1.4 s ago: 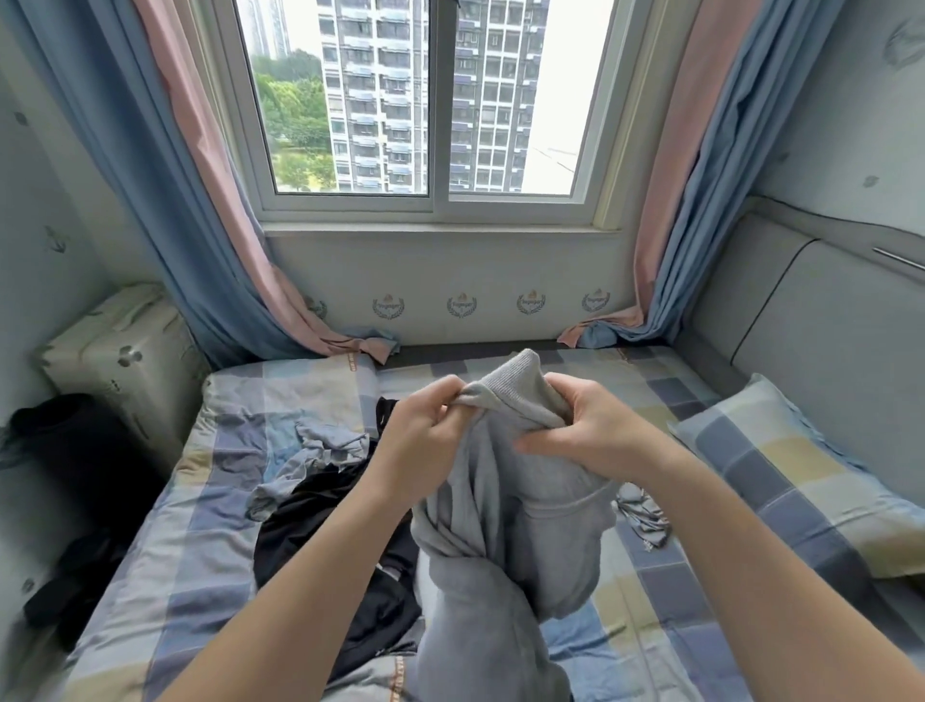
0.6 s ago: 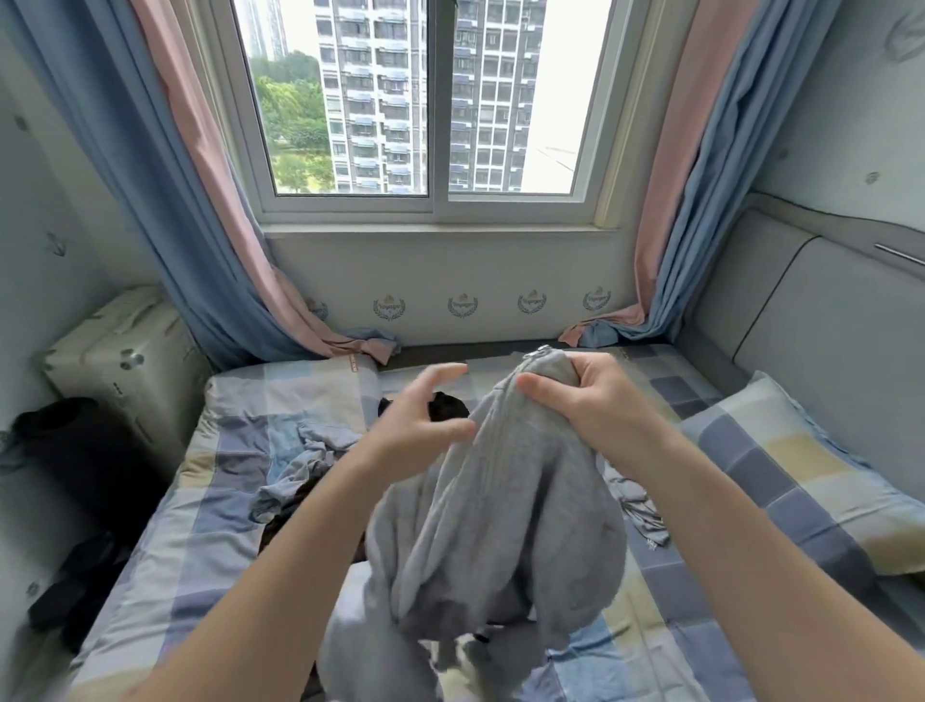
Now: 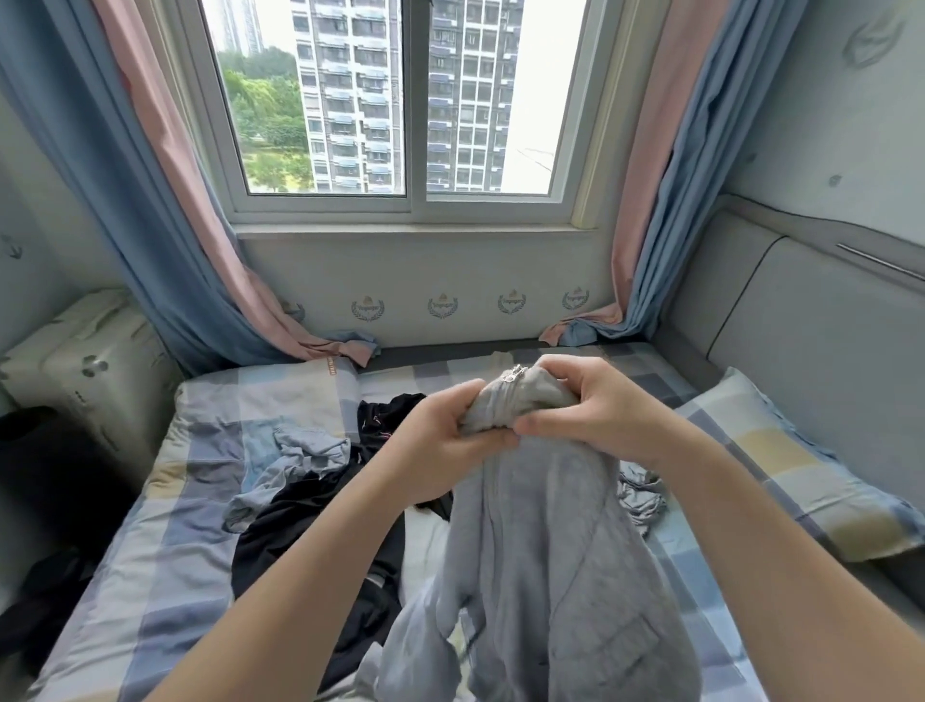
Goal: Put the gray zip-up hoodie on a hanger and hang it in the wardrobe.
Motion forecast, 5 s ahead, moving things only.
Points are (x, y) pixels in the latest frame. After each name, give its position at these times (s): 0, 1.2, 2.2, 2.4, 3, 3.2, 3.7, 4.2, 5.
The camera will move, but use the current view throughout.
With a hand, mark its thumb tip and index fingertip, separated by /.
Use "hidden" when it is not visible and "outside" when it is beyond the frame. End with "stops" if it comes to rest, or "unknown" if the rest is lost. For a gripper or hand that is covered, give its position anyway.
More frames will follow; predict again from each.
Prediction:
gray zip-up hoodie: (549, 557) (490, 548) (415, 637) (437, 631) (464, 631) (440, 629) (452, 620) (469, 630) (476, 632)
left hand: (518, 436)/(511, 418) (449, 451)/(459, 453) (373, 476)/(372, 492) (375, 520)/(338, 509) (428, 485)/(451, 474) (414, 489)/(440, 474) (411, 532)/(405, 508) (440, 509)/(444, 504) (492, 574)/(500, 525)
right hand: (514, 423)/(517, 404) (508, 367)/(509, 358) (496, 573)/(493, 586) (490, 522)/(495, 537) (469, 548)/(480, 536) (498, 579)/(499, 570) (503, 529)/(510, 542) (509, 576)/(513, 563) (493, 511)/(485, 498)

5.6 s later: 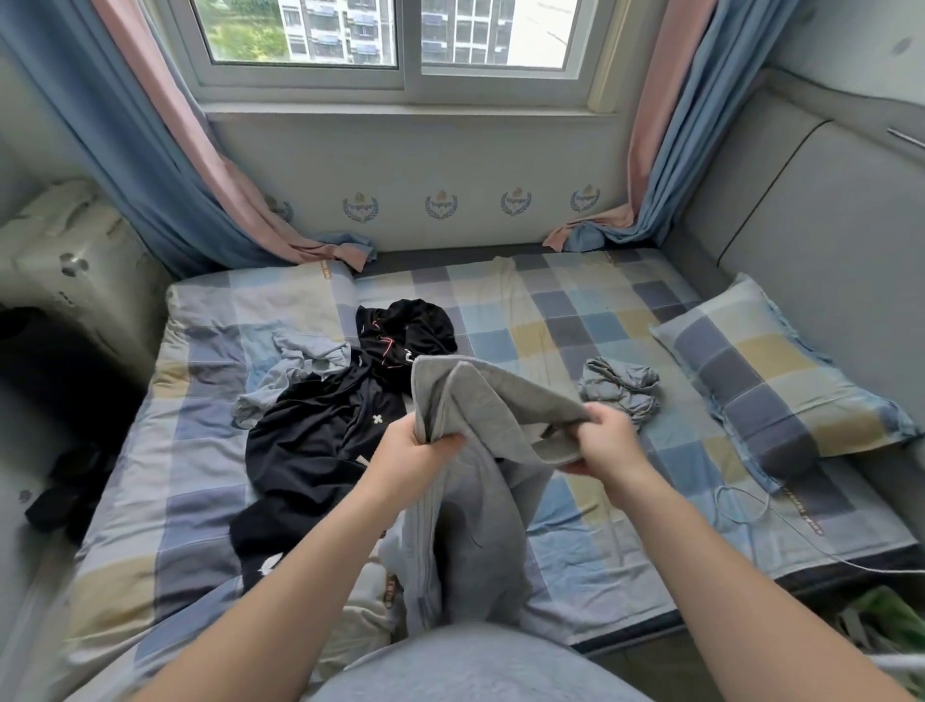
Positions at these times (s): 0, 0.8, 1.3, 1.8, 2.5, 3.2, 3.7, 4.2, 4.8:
gray zip-up hoodie: (477, 492) (473, 512) (462, 525) (473, 520) (466, 510) (450, 497) (440, 501) (436, 499) (453, 488)
left hand: (462, 440)/(461, 436) (401, 402)/(411, 420) (398, 438)/(414, 451) (402, 429)/(415, 444) (392, 424)/(402, 449) (367, 391)/(398, 401) (358, 403)/(392, 412) (357, 397)/(381, 410) (382, 397)/(420, 411)
right hand: (572, 432)/(558, 428) (550, 431)/(529, 431) (536, 414)/(512, 420) (540, 383)/(509, 389) (510, 383)/(499, 369) (507, 454)/(503, 459) (520, 415)/(497, 406) (495, 451)/(488, 446) (505, 466)/(503, 438)

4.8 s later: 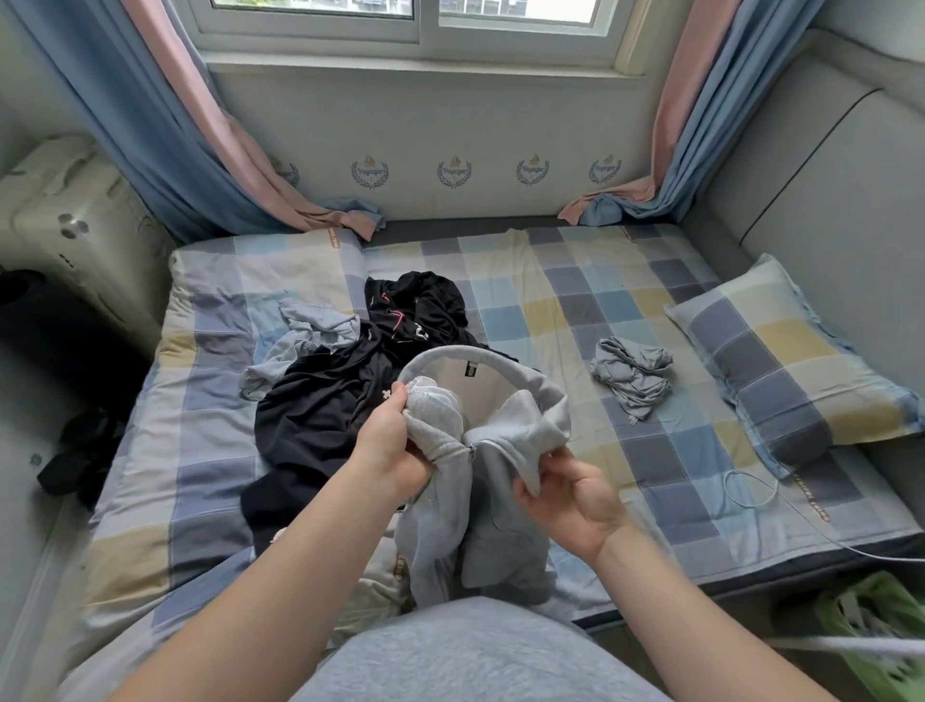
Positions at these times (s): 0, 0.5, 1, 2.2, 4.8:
gray zip-up hoodie: (477, 478) (545, 538) outside hidden hidden
left hand: (404, 381)/(442, 395) (546, 434)/(563, 452) outside unknown
right hand: (532, 457)/(531, 427) (593, 498)/(594, 510) outside unknown

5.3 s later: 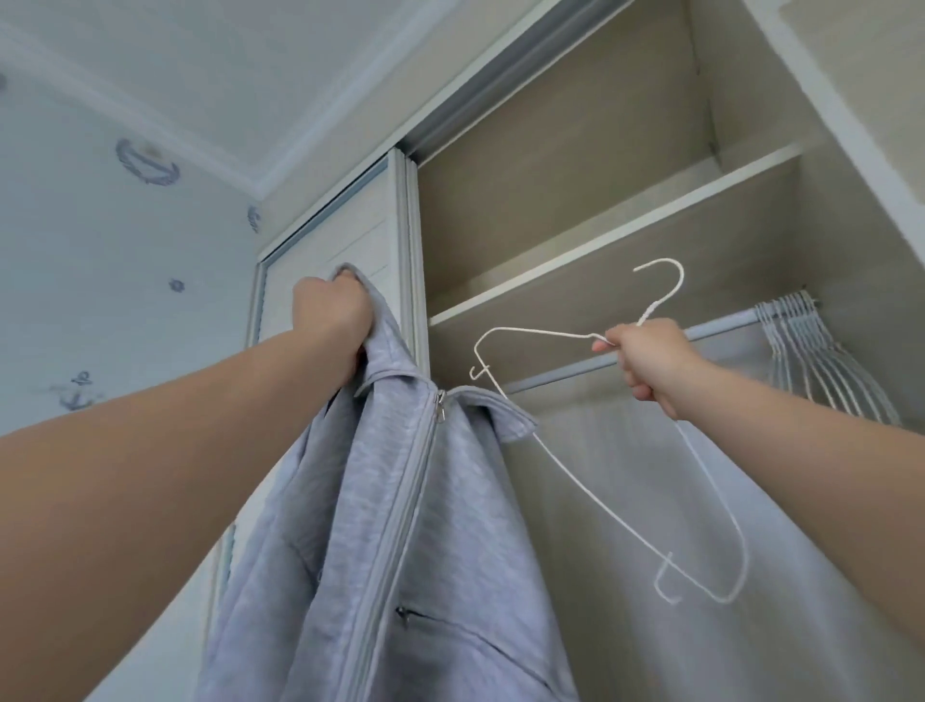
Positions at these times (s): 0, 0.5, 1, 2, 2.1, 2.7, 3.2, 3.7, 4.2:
gray zip-up hoodie: (397, 536) outside hidden hidden hidden hidden hidden hidden hidden
white wire hanger: (614, 420) (439, 353) hidden hidden hidden hidden hidden hidden hidden
left hand: (339, 281)/(353, 294) outside unknown
right hand: (610, 338)/(595, 347) (457, 209)/(433, 226) unknown

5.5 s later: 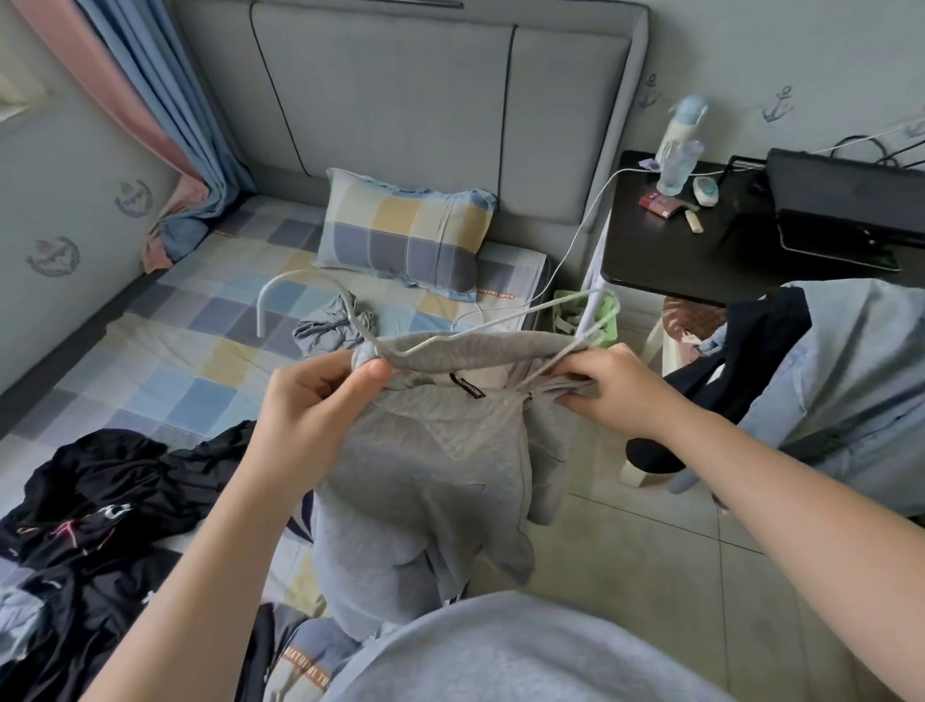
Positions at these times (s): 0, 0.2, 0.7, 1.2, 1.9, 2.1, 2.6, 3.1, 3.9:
gray zip-up hoodie: (434, 470) (430, 467) (426, 460) (436, 484) (486, 480) (484, 478) (500, 483) (501, 423) (563, 438)
white wire hanger: (412, 369) (407, 366) (396, 356) (442, 402) (469, 375) (476, 380) (500, 386) (540, 361) (598, 322)
left hand: (383, 361)/(345, 412) (372, 361)/(331, 411) (349, 344)/(294, 395) (444, 381)/(391, 417) (446, 327)/(410, 364) (452, 328)/(414, 367) (390, 308)/(411, 331) (405, 167)/(411, 186) (394, 298)/(384, 300)
right hand: (555, 396)/(543, 375) (555, 393)/(545, 376) (571, 397)/(557, 392) (550, 369)/(531, 379) (522, 388)/(505, 325) (539, 371)/(495, 361) (497, 348)/(538, 377) (536, 330)/(524, 347) (585, 255)/(596, 298)

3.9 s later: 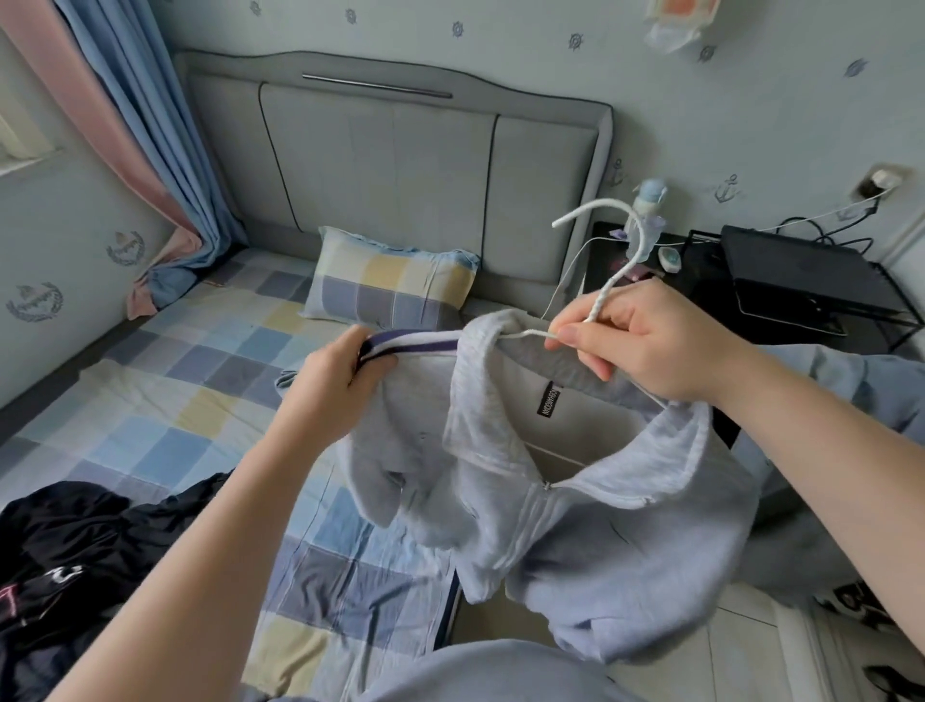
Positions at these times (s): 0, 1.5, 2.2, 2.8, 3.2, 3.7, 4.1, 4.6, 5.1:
gray zip-up hoodie: (542, 492) (465, 470) (454, 475) (496, 484) (660, 500) outside outside outside outside
white wire hanger: (571, 384) (444, 369) (457, 361) (519, 370) (681, 398) outside outside outside outside
left hand: (383, 356)/(374, 357) (375, 353)/(332, 390) (383, 346)/(339, 393) (459, 340)/(423, 377) (624, 361)/(570, 392) outside/(879, 454) outside outside outside
right hand: (558, 324)/(569, 362) (614, 381)/(615, 385) (587, 372)/(584, 345) (673, 425)/(680, 437) outside/(924, 476) outside outside outside outside

